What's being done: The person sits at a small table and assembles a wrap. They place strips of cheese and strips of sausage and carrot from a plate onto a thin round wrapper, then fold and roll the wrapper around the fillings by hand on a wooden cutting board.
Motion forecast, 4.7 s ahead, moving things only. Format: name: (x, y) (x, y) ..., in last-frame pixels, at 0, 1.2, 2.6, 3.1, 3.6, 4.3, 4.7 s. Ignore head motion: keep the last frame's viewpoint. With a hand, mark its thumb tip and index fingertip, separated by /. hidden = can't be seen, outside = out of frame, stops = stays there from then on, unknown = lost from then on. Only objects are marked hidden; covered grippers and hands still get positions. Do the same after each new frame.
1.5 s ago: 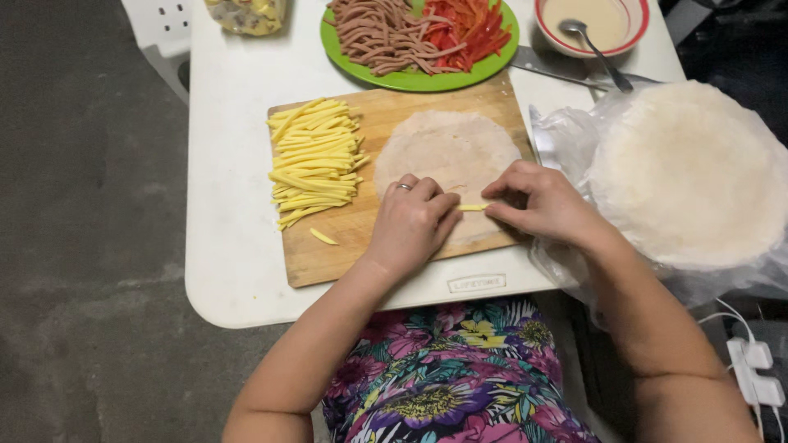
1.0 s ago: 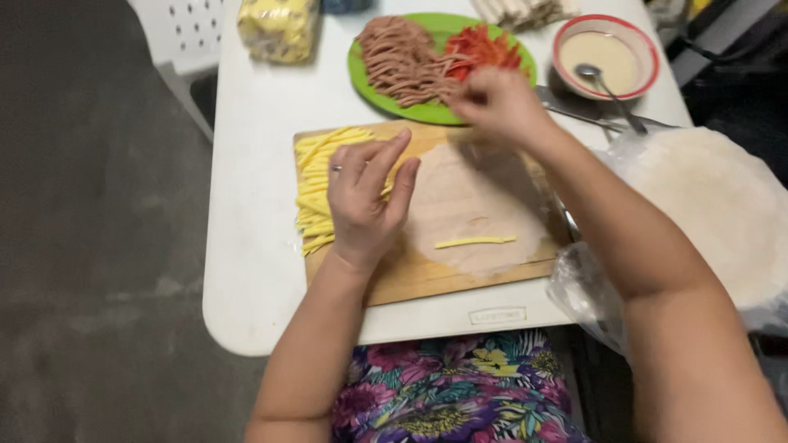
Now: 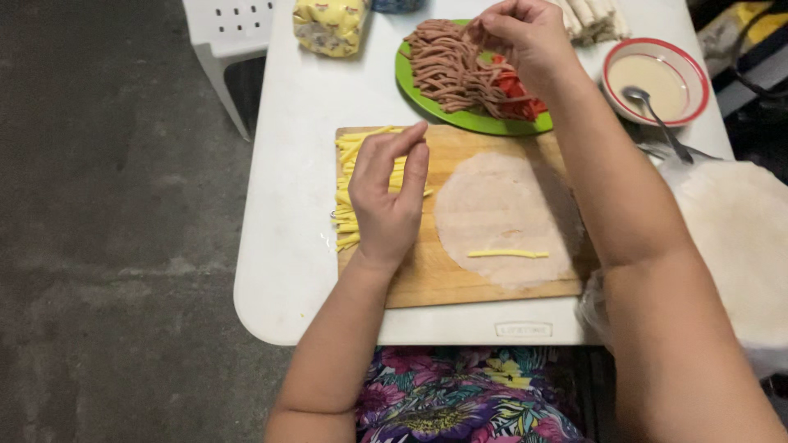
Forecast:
pink sausage strip: (475, 42) (488, 254) (495, 253) (508, 253) (510, 246) stops
left hand: (423, 151)/(420, 128) (472, 254)/(479, 250) (469, 262)/(465, 257) (470, 262)/(465, 255) (486, 235)/(478, 225) (498, 236)/(493, 228) (497, 235)/(492, 225)
right hand: (488, 17)/(486, 20) (502, 257)/(495, 249) (521, 258)/(510, 253) (549, 255)/(535, 249) (530, 106)/(547, 112) (490, 90)/(493, 81) (499, 93)/(502, 87)

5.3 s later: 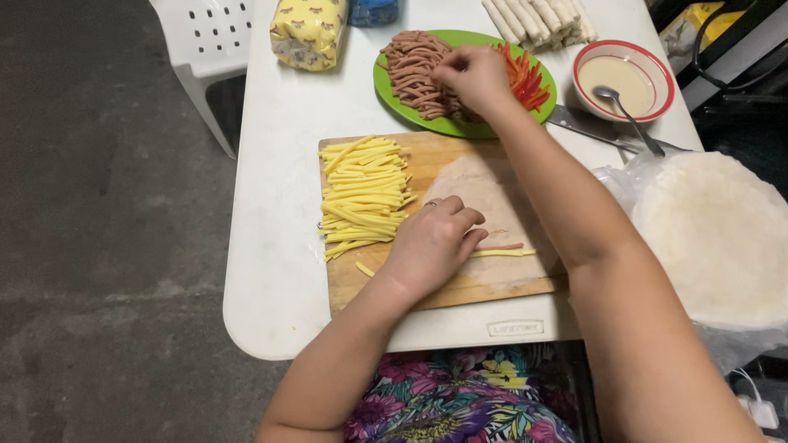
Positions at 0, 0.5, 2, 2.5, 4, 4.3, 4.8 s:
pink sausage strip: (440, 84) (537, 148) (534, 251) (537, 251) (534, 251) (534, 254) (528, 251)
left hand: (481, 235)/(477, 226) (480, 235)/(474, 227) (524, 261)/(521, 253) (536, 260)/(529, 254) (530, 255)/(527, 247) (501, 231)/(502, 224) (517, 261)/(513, 253)
right hand: (435, 71)/(441, 65) (546, 136)/(546, 122) (549, 254)/(544, 246) (547, 259)/(544, 249) (536, 211)/(542, 204) (560, 252)/(553, 239) (540, 247)/(530, 246)

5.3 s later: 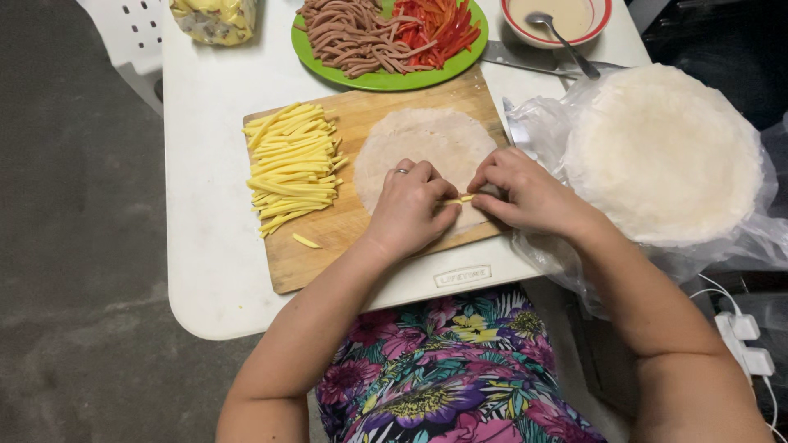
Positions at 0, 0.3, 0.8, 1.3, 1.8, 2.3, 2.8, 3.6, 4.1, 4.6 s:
long red vegetable strip: hidden hidden hidden hidden hidden (461, 31) (461, 33) (411, 114) (345, 109) (412, 207)
left hand: (454, 209)/(450, 200) (457, 203)/(450, 199) (457, 204)/(451, 200) (434, 175)/(428, 164) (366, 126)/(359, 116) (365, 127)/(358, 117) (364, 125)/(359, 118) (389, 144)/(384, 117) (313, 116)/(323, 110) (399, 213)/(399, 204)
right hand: (480, 203)/(477, 190) (474, 202)/(474, 192) (474, 202)/(470, 191) (475, 100)/(474, 92) outside (468, 39)/(459, 28) (462, 45)/(466, 34) (439, 120)/(437, 108) (450, 171)/(443, 160) (426, 213)/(420, 203)

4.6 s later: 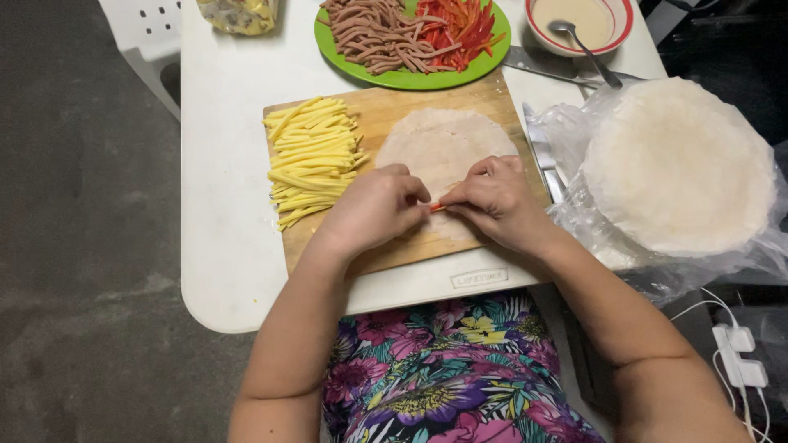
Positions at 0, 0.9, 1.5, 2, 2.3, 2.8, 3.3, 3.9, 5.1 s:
long red vegetable strip: (437, 207) (447, 202) (440, 204) (443, 204) (448, 202) stops
red vegetable strip: hidden hidden hidden hidden hidden hidden (484, 35) (488, 36) (471, 198)
left hand: (423, 212)/(422, 203) (418, 214)/(416, 207) (420, 209)/(418, 205) (421, 206)/(416, 204) (419, 209)/(415, 204) (411, 155)/(404, 139) (410, 151)/(405, 145) (413, 153)/(409, 149) (457, 215)/(454, 204)
right hand: (449, 213)/(444, 202) (473, 209)/(468, 190) (456, 208)/(459, 200) (460, 209)/(469, 202) (467, 210)/(474, 191) (507, 42)/(500, 35) (490, 48)/(488, 39) (492, 42)/(495, 36) (491, 207)/(490, 196)

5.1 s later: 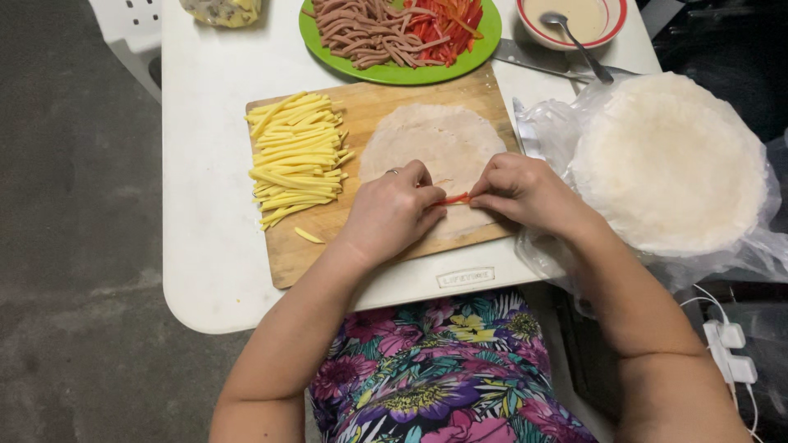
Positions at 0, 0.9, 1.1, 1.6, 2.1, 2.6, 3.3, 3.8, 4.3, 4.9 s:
left hand: (440, 214)/(437, 203) (436, 212)/(435, 205) (439, 213)/(437, 199) (468, 16)/(455, 8) (449, 61)/(442, 40) (420, 244)/(416, 230) (457, 220)/(449, 212) (448, 194)/(440, 189) (455, 215)/(451, 205) (449, 207)/(446, 200)
right hand: (476, 206)/(475, 195) (474, 205)/(471, 189) (486, 192)/(481, 178) (528, 144)/(517, 126) (526, 153)/(515, 138) (475, 236)/(474, 222) (476, 221)/(476, 201) (477, 194)/(478, 187) (472, 194)/(474, 187) (457, 209)/(457, 196)

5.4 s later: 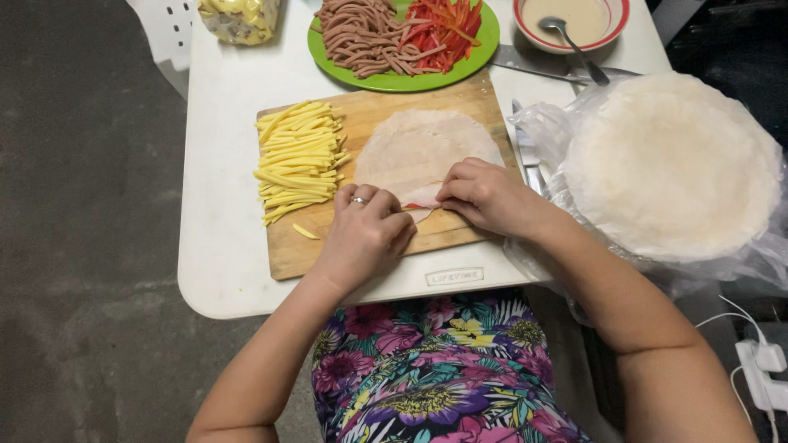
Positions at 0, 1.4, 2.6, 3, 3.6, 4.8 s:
left hand: (411, 227)/(403, 225) (413, 208)/(405, 206) (412, 212)/(415, 201) (408, 208)/(416, 194) (403, 211)/(404, 200) (409, 194)/(400, 194)
right hand: (446, 209)/(443, 200) (433, 218)/(444, 202) (447, 204)/(445, 198) (446, 200)/(444, 193) (452, 197)/(439, 189) (452, 191)/(443, 181)

